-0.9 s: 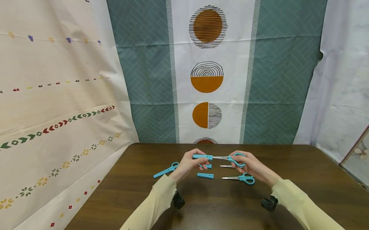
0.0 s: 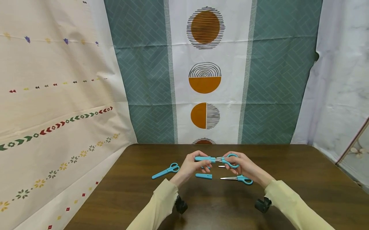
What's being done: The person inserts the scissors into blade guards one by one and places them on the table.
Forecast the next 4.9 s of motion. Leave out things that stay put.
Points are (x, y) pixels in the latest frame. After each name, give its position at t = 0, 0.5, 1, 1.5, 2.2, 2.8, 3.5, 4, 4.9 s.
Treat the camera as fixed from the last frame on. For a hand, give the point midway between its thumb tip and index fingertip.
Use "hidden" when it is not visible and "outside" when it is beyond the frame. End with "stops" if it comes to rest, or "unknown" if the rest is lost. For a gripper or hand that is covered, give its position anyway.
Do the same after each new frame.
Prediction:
light blue scissors: (224, 160) (223, 161) (223, 161) (223, 161) (222, 163) (222, 163) (221, 164) (220, 165) (218, 166)
left hand: (208, 160) (208, 161) (209, 161) (210, 161) (211, 163) (213, 164) (212, 165) (211, 165) (210, 168)
right hand: (223, 159) (222, 159) (222, 160) (221, 160) (221, 161) (220, 161) (218, 163) (218, 163) (214, 165)

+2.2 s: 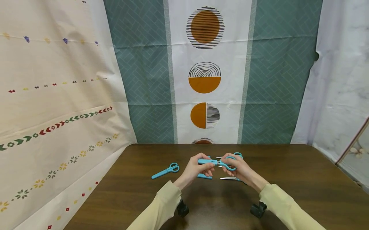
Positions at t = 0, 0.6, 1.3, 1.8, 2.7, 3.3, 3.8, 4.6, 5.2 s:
light blue blade guard: (208, 162) (209, 163) (207, 163) (207, 164) (205, 166) (203, 166) (195, 165) (183, 168) (174, 171)
light blue scissors: (222, 163) (222, 163) (220, 164) (220, 165) (217, 166) (214, 167) (206, 165) (194, 167) (183, 170)
left hand: (211, 163) (212, 164) (211, 165) (211, 166) (210, 168) (208, 168) (201, 167) (189, 169) (179, 172)
right hand: (221, 161) (219, 161) (218, 163) (218, 163) (214, 165) (211, 164) (216, 158) (227, 164) (235, 168)

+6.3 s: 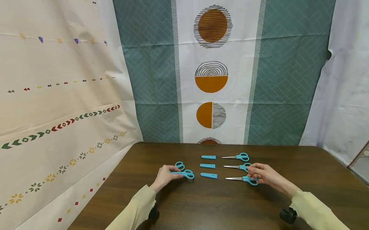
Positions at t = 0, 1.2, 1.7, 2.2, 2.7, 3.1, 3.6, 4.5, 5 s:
light blue blade guard: (175, 173) (175, 176) (176, 177) (176, 178) (177, 179) (177, 180) (177, 180) (169, 182) (169, 182)
light blue scissors: (184, 173) (184, 176) (184, 177) (184, 178) (184, 177) (185, 178) (184, 179) (187, 180) (187, 180)
light blue scissors: (244, 179) (244, 179) (248, 179) (247, 180) (250, 181) (253, 183) (253, 182) (253, 179) (251, 175)
left hand: (180, 175) (179, 177) (178, 178) (178, 180) (179, 180) (179, 181) (178, 181) (182, 173) (195, 171)
right hand: (247, 170) (252, 176) (252, 179) (251, 180) (250, 180) (252, 180) (251, 178) (252, 173) (252, 169)

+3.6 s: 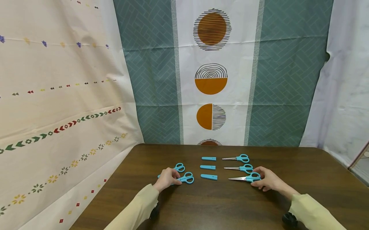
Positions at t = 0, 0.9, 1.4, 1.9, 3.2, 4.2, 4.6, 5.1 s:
light blue blade guard: (177, 180) (168, 182) (168, 182) (168, 182) (168, 182) (168, 182) (168, 182) hidden
light blue scissors: (247, 179) (248, 176) (248, 174) (249, 170) stops
light blue blade guard: (209, 176) (209, 176) (209, 176) (209, 176) (211, 176) (211, 176) (212, 173) (210, 169)
left hand: (179, 182) (182, 174) (195, 172) (204, 172) (209, 175) (209, 177) (210, 175) (211, 171)
right hand: (251, 178) (252, 174) (252, 170) (253, 167) (250, 170) stops

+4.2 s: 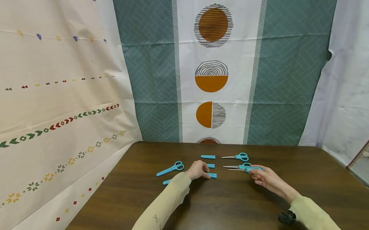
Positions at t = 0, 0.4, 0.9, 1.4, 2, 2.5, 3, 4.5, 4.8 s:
light blue scissors: (248, 169) (248, 169) (248, 169) (247, 168) (246, 165) (243, 163) (239, 162) (234, 161) (231, 161)
light blue blade guard: (210, 175) (211, 172) (210, 168) (208, 163) (208, 162) (208, 162) (208, 162) (211, 162) (212, 163)
left hand: (208, 176) (209, 174) (211, 170) (209, 165) (209, 164) stops
right hand: (249, 169) (249, 169) (248, 169) (248, 168) (247, 164) (244, 161) (239, 160) (234, 159) (232, 159)

